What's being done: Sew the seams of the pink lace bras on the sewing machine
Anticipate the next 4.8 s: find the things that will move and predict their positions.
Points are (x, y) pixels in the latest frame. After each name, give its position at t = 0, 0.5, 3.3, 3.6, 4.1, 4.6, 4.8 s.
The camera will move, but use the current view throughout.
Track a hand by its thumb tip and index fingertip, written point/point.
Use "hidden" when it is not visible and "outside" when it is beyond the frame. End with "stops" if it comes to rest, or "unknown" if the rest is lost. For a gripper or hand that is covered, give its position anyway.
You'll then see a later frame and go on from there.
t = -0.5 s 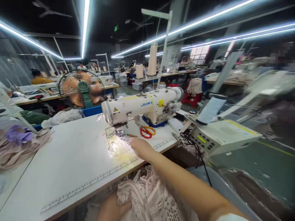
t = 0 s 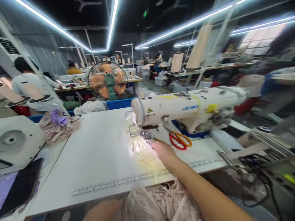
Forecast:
long pink elastic strip: (196, 161) (193, 156) (188, 152) stops
right hand: (150, 150)/(153, 149) (154, 155)/(149, 156) (140, 139)/(141, 140) (147, 144)/(145, 147) (154, 161)/(148, 156) stops

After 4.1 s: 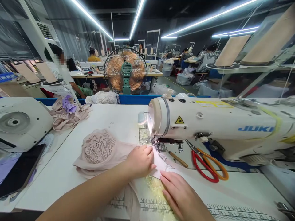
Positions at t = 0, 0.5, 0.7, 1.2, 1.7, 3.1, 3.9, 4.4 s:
pink lace bra: (113, 156) (113, 155) (114, 155) (114, 153) (116, 152) (114, 140) (113, 187) (119, 170)
left hand: (156, 167)/(154, 154) (158, 166)/(155, 153) (158, 166)/(154, 153) (154, 161)/(154, 157) (148, 168)/(151, 165) (137, 148)/(139, 146) (89, 142)/(94, 140) (132, 141)/(137, 140)
right hand: (166, 189)/(158, 177) (165, 190)/(159, 177) (166, 192)/(159, 178) (164, 185)/(157, 173) (159, 182)/(153, 169) (153, 182)/(150, 179) (167, 172)/(164, 175) (144, 174)/(146, 168)

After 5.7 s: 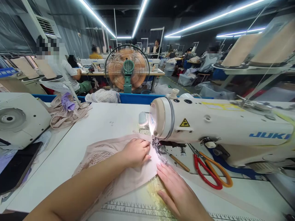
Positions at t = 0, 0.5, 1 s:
pink lace bra: (124, 174) (126, 172) (117, 153)
left hand: (150, 158)/(149, 149) (150, 155)/(148, 148) (149, 175)/(157, 168)
right hand: (159, 190)/(156, 170) (159, 187)/(156, 168) (157, 184)/(155, 163)

